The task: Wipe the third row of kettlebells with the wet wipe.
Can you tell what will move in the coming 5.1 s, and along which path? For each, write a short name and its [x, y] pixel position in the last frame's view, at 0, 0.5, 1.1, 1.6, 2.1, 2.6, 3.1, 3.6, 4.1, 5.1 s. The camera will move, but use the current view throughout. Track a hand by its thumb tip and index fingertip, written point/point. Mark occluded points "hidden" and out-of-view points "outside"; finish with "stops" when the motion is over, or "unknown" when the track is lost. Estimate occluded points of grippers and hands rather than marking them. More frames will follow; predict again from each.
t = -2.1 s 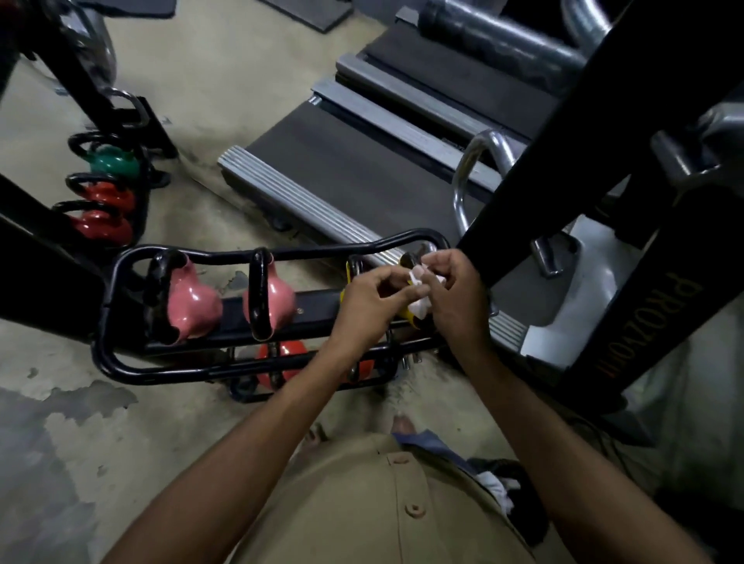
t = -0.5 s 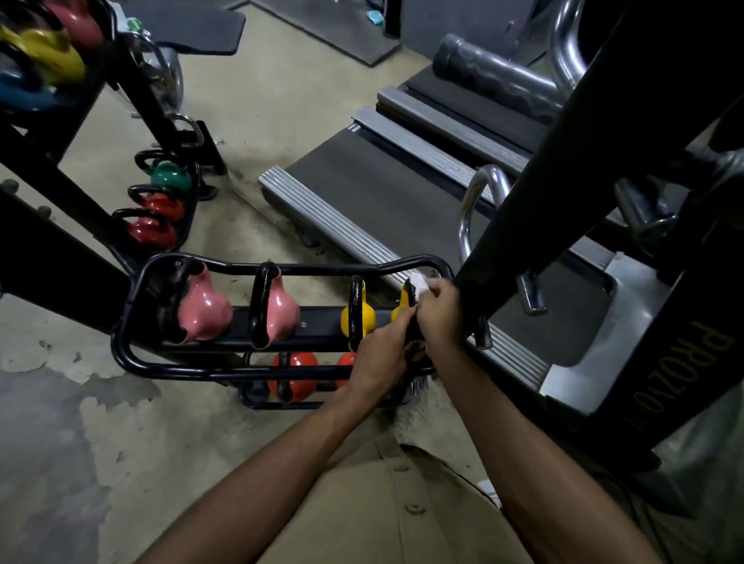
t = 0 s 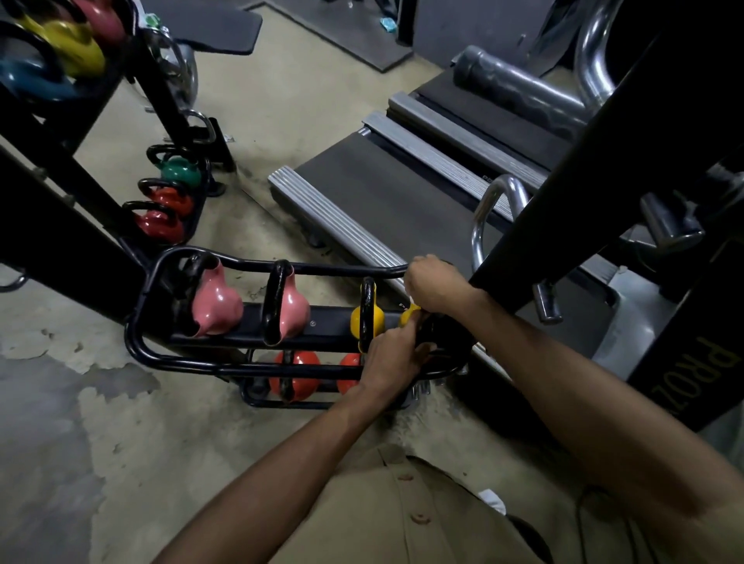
white wet wipe: [420, 295] [410, 302] [412, 305] [413, 307] [415, 296] [433, 306] [424, 319] [427, 312] [431, 323] [432, 322]
left hand: [430, 341]/[422, 303] [428, 346]/[432, 312] [432, 342]/[427, 320] [427, 345]/[413, 316] [417, 341]/[411, 322] [424, 347]/[411, 329] [419, 343]/[408, 322] [421, 341]/[396, 291] [413, 303]/[431, 285] [426, 314]/[431, 289]
right hand: [415, 280]/[414, 290] [427, 303]/[412, 304] [416, 295]/[417, 301] [429, 311]/[419, 305] [411, 319]/[405, 310] [429, 308]/[418, 318] [428, 335]/[426, 331] [431, 320]/[427, 313] [429, 322]/[421, 322] [433, 323]/[426, 323]

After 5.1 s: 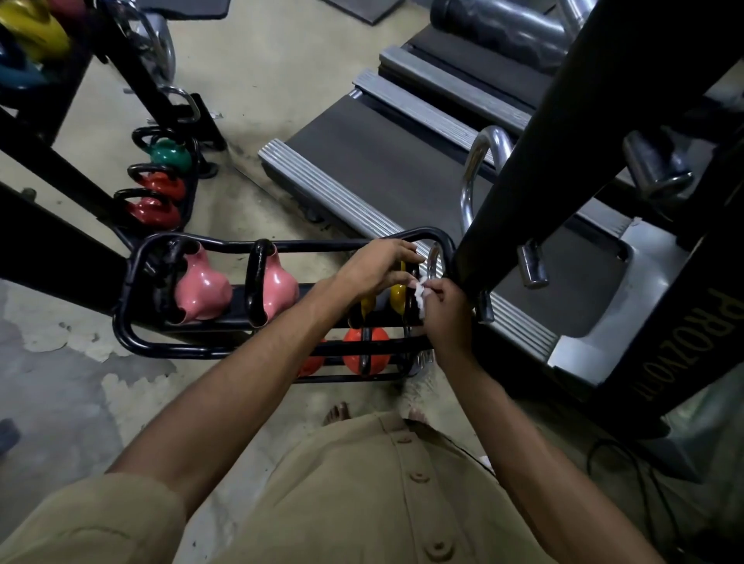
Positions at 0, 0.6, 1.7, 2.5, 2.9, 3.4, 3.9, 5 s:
white wet wipe: [422, 293] [401, 304] [426, 302] [407, 319] [412, 324] [412, 319] [411, 313] [421, 334]
right hand: [422, 294]/[415, 294] [410, 312]/[407, 304] [431, 311]/[417, 302] [429, 337]/[418, 332] [418, 329]/[423, 332] [418, 309]/[417, 317] [417, 316]/[423, 315] [427, 328]/[418, 329]

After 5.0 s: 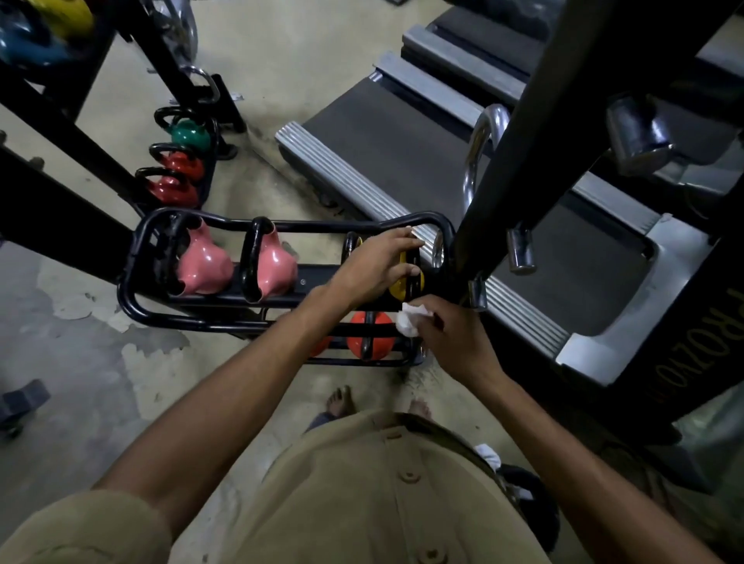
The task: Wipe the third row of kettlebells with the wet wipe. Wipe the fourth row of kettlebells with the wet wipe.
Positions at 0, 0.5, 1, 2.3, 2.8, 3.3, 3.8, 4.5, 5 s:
white wet wipe: [410, 319] [361, 346] [223, 421] [301, 291] [298, 293] [295, 294] [292, 296] [290, 318] [289, 314]
left hand: [416, 269]/[420, 239] [362, 368]/[359, 337] [210, 424]/[218, 408] [299, 354]/[294, 325] [298, 355]/[294, 327] [298, 355]/[294, 327] [297, 355]/[288, 331] [293, 357]/[284, 333] [291, 357]/[283, 332]
right hand: [416, 312]/[408, 314] [359, 338]/[363, 338] [226, 431]/[230, 421] [302, 290]/[301, 280] [288, 302]/[292, 308] [302, 313]/[300, 314] [294, 298]/[292, 296] [299, 317]/[290, 317] [299, 314]/[288, 316]

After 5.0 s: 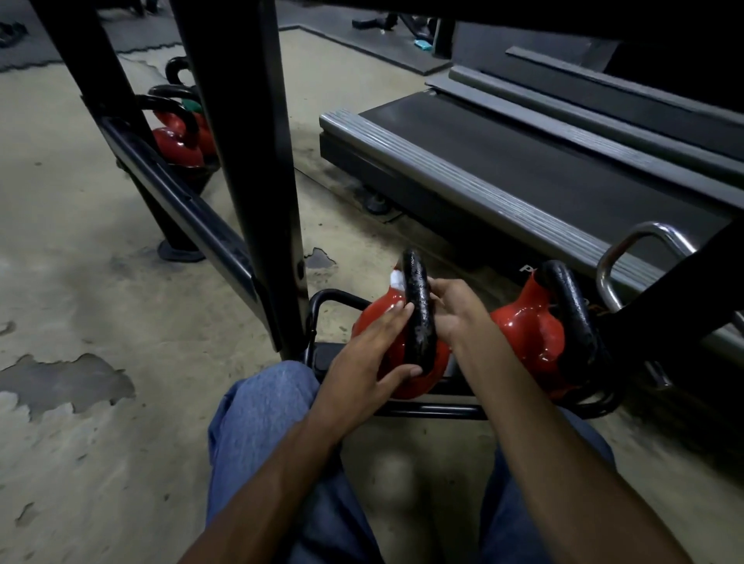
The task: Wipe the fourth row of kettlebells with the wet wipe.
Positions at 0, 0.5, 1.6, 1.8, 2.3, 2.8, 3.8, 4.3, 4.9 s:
white wet wipe: [398, 280] hidden [432, 283] [407, 264] [398, 305] [399, 260] [408, 287] [404, 315] [440, 325]
left hand: [419, 365]/[406, 301] [418, 365]/[400, 317] [416, 368]/[415, 307] [411, 369]/[406, 306] [417, 363]/[412, 314] [415, 365]/[402, 317] [422, 383]/[415, 338] stops
right hand: [418, 283]/[400, 281] [394, 265]/[405, 277] [431, 295]/[418, 288] [417, 289]/[399, 278] [428, 301]/[411, 294] [409, 275]/[394, 278] [422, 307]/[401, 288] [412, 330]/[400, 318] [438, 324]/[424, 325]

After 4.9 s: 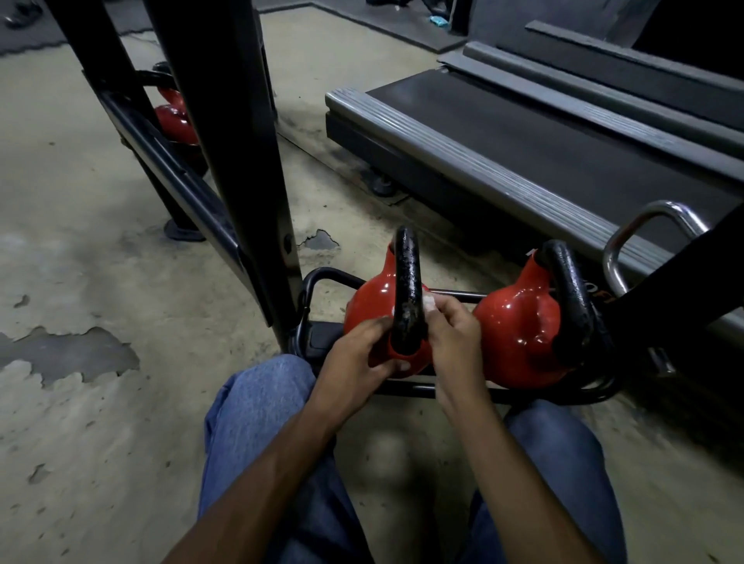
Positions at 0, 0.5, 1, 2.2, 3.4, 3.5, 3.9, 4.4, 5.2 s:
white wet wipe: [429, 302] [423, 308] [416, 315] [386, 332] [423, 314] [403, 298] [394, 266] [386, 236] [407, 292]
left hand: [406, 365]/[401, 318] [413, 361]/[402, 317] [410, 361]/[391, 309] [396, 365]/[395, 317] [401, 365]/[388, 311] [402, 364]/[390, 312] [417, 353]/[395, 294] [412, 308]/[404, 262] [396, 308]/[384, 272]
right hand: [427, 302]/[412, 303] [377, 311]/[396, 313] [419, 323]/[413, 308] [389, 337]/[392, 335] [425, 320]/[422, 303] [411, 325]/[396, 306] [377, 294]/[396, 290] [390, 223]/[400, 232] [423, 290]/[403, 297]

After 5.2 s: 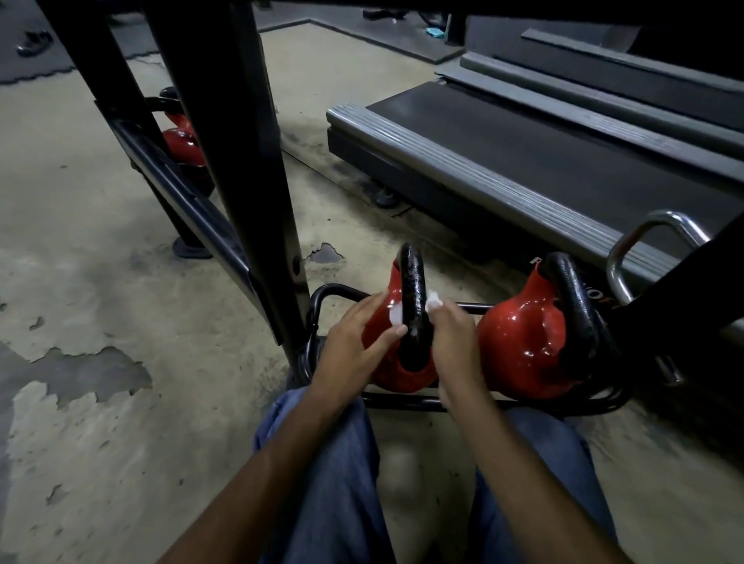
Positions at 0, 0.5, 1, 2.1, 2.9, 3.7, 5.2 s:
white wet wipe: [414, 309] [406, 270] [414, 319] [390, 345] [554, 276] hidden [537, 287]
left hand: [403, 326]/[391, 291] [415, 361]/[390, 306] [410, 376]/[389, 314] [400, 373]/[387, 315] [536, 337]/[534, 284] [586, 362]/[585, 283] [585, 362]/[582, 289]
right hand: [429, 307]/[410, 315] [404, 302]/[393, 285] [419, 344]/[408, 303] [411, 355]/[407, 354] [571, 272]/[562, 266] [546, 262]/[558, 278] [566, 286]/[532, 282]

